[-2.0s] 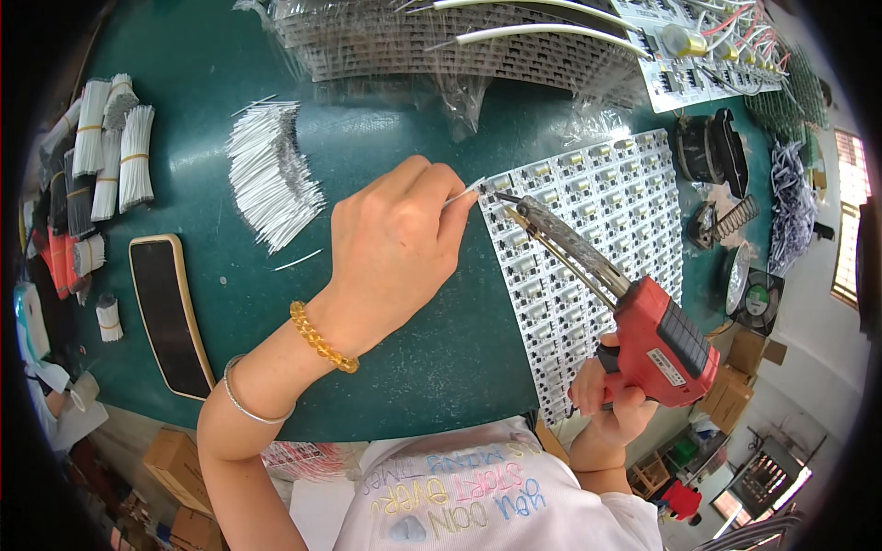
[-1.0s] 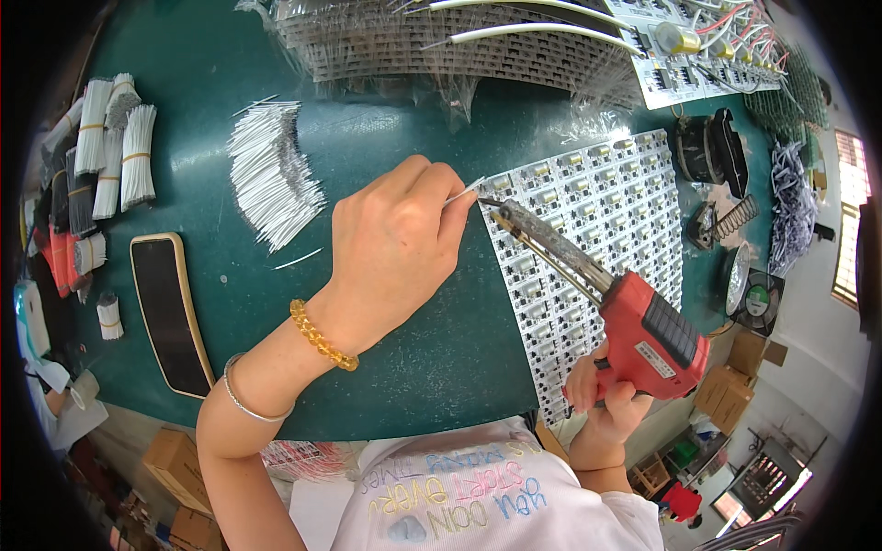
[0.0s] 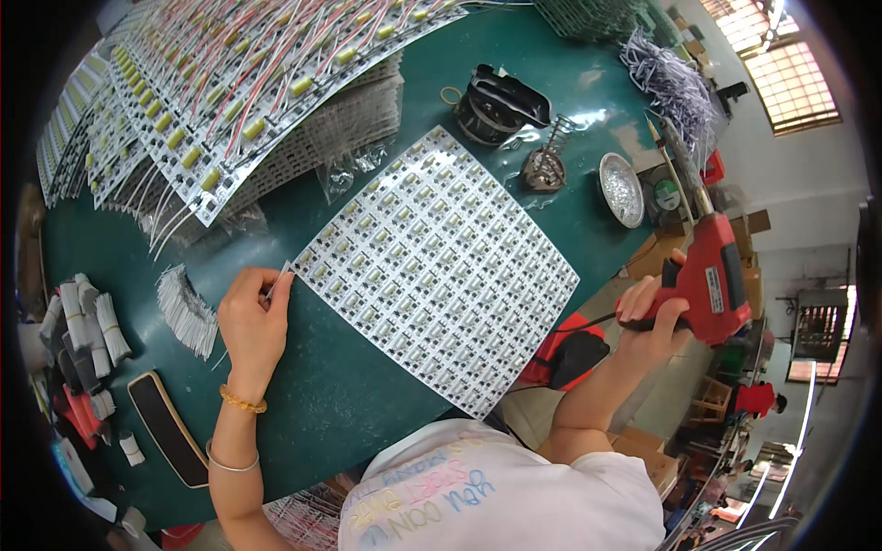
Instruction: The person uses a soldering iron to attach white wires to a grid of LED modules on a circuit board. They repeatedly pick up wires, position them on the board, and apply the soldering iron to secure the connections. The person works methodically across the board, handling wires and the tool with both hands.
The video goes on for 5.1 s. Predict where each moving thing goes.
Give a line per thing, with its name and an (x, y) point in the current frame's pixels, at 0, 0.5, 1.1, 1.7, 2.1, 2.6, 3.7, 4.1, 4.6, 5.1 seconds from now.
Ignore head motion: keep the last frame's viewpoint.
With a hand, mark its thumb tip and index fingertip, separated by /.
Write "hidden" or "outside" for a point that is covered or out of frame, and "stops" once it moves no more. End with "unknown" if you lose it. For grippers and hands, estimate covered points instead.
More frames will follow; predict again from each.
red soldering gun: (710, 255) (677, 241) (482, 235) (459, 237) (457, 238) (460, 246) (473, 251) (501, 210) stops
small bunch of white wires: (278, 278) (248, 275) (280, 262) (290, 265) (291, 265) (291, 265) (293, 265) (290, 271) stops
left hand: (285, 275)/(275, 281) (256, 270)/(251, 268) (280, 265)/(272, 271) (293, 276)/(278, 286) stops
right hand: (685, 303)/(679, 247) (658, 260)/(657, 249) (509, 326)/(495, 261) (494, 292)/(474, 274) (491, 292)/(471, 277) (486, 321)/(476, 256) (496, 323)/(480, 274) (551, 256)/(480, 252) stops

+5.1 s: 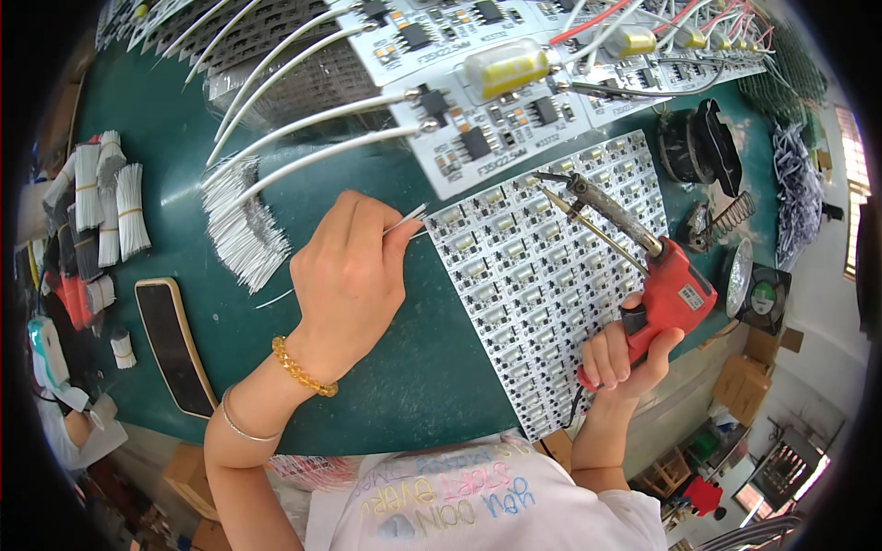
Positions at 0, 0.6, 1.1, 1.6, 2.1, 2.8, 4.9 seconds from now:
red soldering gun: (666, 270) (667, 266) (620, 365) (606, 356) (600, 358) (617, 360) (654, 342)
small bunch of white wires: (405, 219) (388, 200) (424, 255) (428, 255) (428, 254) (428, 252) (413, 228)
left hand: (407, 223)/(390, 230) (381, 212)/(366, 213) (426, 256)/(411, 260) (430, 256)/(411, 263) unknown
right hand: (689, 333)/(628, 296) (689, 325)/(629, 291) (609, 450)/(592, 370) (568, 442)/(580, 373) (573, 425)/(574, 368) (587, 440)/(597, 366) (647, 428)/(618, 354)

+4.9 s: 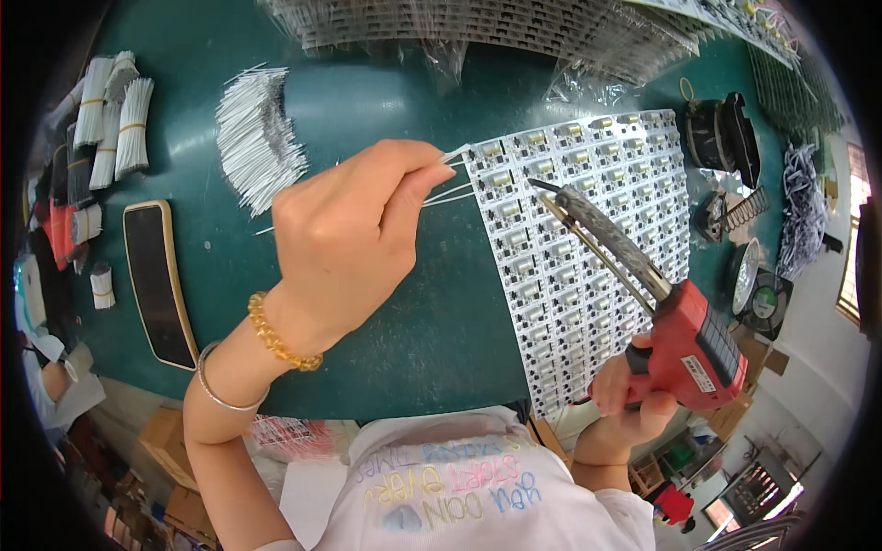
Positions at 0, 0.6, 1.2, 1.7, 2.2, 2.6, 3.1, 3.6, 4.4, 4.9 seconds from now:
red soldering gun: (675, 315) (634, 326) (641, 329) (632, 325) (635, 327) (648, 338) (621, 344) (616, 340) (620, 335) (626, 346)
small bunch of white wires: (449, 157) (458, 216) (457, 213) (457, 214) (455, 214) (453, 198) (470, 217) stops
left hand: (429, 172)/(428, 167) (458, 216)/(446, 217) (456, 217)/(444, 217) (457, 216)/(445, 216) (458, 216)/(446, 217) (453, 206)/(439, 211) (463, 223)/(450, 226) (470, 222)/(452, 229) stops
right hand: (668, 404)/(636, 329) (621, 417)/(612, 349) (617, 411)/(614, 350) (586, 404)/(604, 353) (601, 413)/(608, 347) (633, 422)/(621, 350) (613, 430)/(600, 356) (597, 405)/(601, 352) (583, 402)/(595, 356) (613, 429)/(602, 365)

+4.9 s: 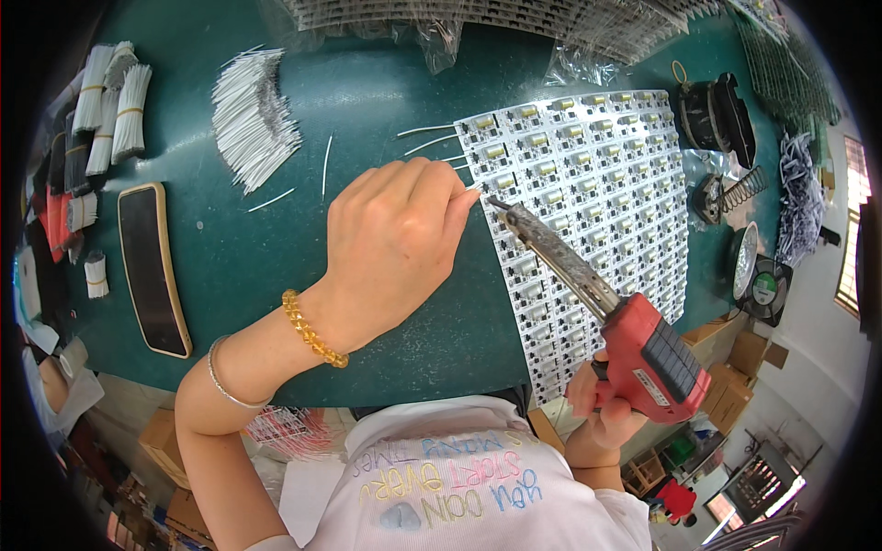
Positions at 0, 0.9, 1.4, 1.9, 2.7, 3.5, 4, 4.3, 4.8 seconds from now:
red soldering gun: (628, 326) (626, 345) (624, 347) (617, 345) (672, 341) (630, 321) (638, 323) (654, 332) (646, 355)
small bunch of white wires: (470, 189) (469, 222) (473, 222) (475, 222) (463, 201) (460, 222) (461, 219) (462, 218) (473, 246)
left hand: (464, 195)/(446, 201) (467, 225)/(455, 236) (470, 225)/(455, 238) (471, 224)/(456, 238) (451, 210)/(443, 212) (459, 221)/(448, 226) unknown
right hand: (619, 413)/(604, 348) (613, 425)/(598, 360) (589, 414)/(591, 362) (591, 414)/(600, 355) (654, 421)/(638, 346) (608, 414)/(610, 347) (633, 409)/(615, 343) (641, 412)/(629, 348) (628, 428)/(618, 364)

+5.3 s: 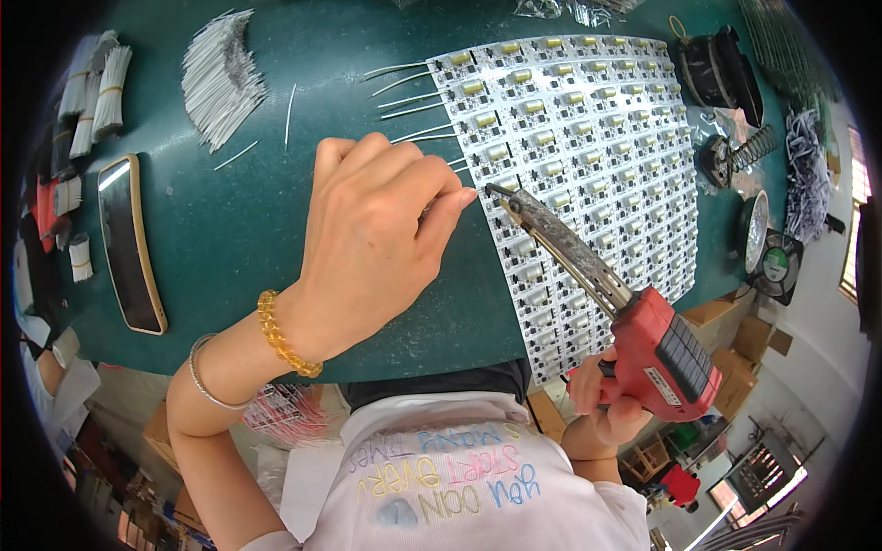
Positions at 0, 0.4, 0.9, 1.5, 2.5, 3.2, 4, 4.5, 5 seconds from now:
red soldering gun: (639, 321) (637, 318) (646, 320) (635, 330) (635, 334) (672, 314) (680, 327) (664, 339) (650, 347)
small bunch of white wires: (456, 196) (456, 195) (459, 197) (450, 214) hidden hidden hidden hidden hidden
small bunch of white wires: hidden hidden hidden hidden hidden hidden (219, 110) (441, 222) (468, 220)
right hand: (635, 414)/(609, 341) (628, 410)/(607, 339) (634, 411)/(626, 335) (628, 421)/(604, 350) (617, 420)/(607, 341) (652, 394)/(639, 322) (659, 406)/(642, 328) (642, 418)/(622, 340) (621, 431)/(613, 350)

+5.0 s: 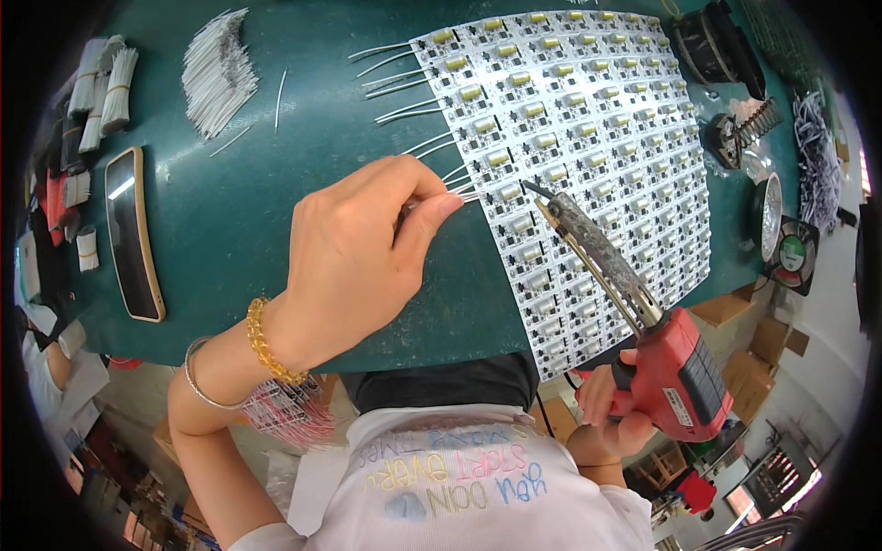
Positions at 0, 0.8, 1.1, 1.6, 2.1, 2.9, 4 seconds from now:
red soldering gun: (664, 339) (650, 339) (643, 336) (656, 335) (657, 345) (646, 347) (639, 354)
small bunch of white wires: (458, 198) (462, 194) (462, 194) (461, 193) (457, 206) (461, 206) (472, 225)
left hand: (441, 200)/(427, 200) (450, 201)/(430, 206) (452, 202)/(432, 207) (452, 202)/(432, 207) (451, 214)/(434, 224) (452, 213)/(433, 228) (465, 229)/(445, 244)
right hand: (634, 431)/(625, 344) (635, 433)/(612, 354) (626, 429)/(606, 355) (625, 427)/(619, 351) (640, 437)/(623, 359) (622, 426)/(610, 351) (622, 438)/(607, 362)

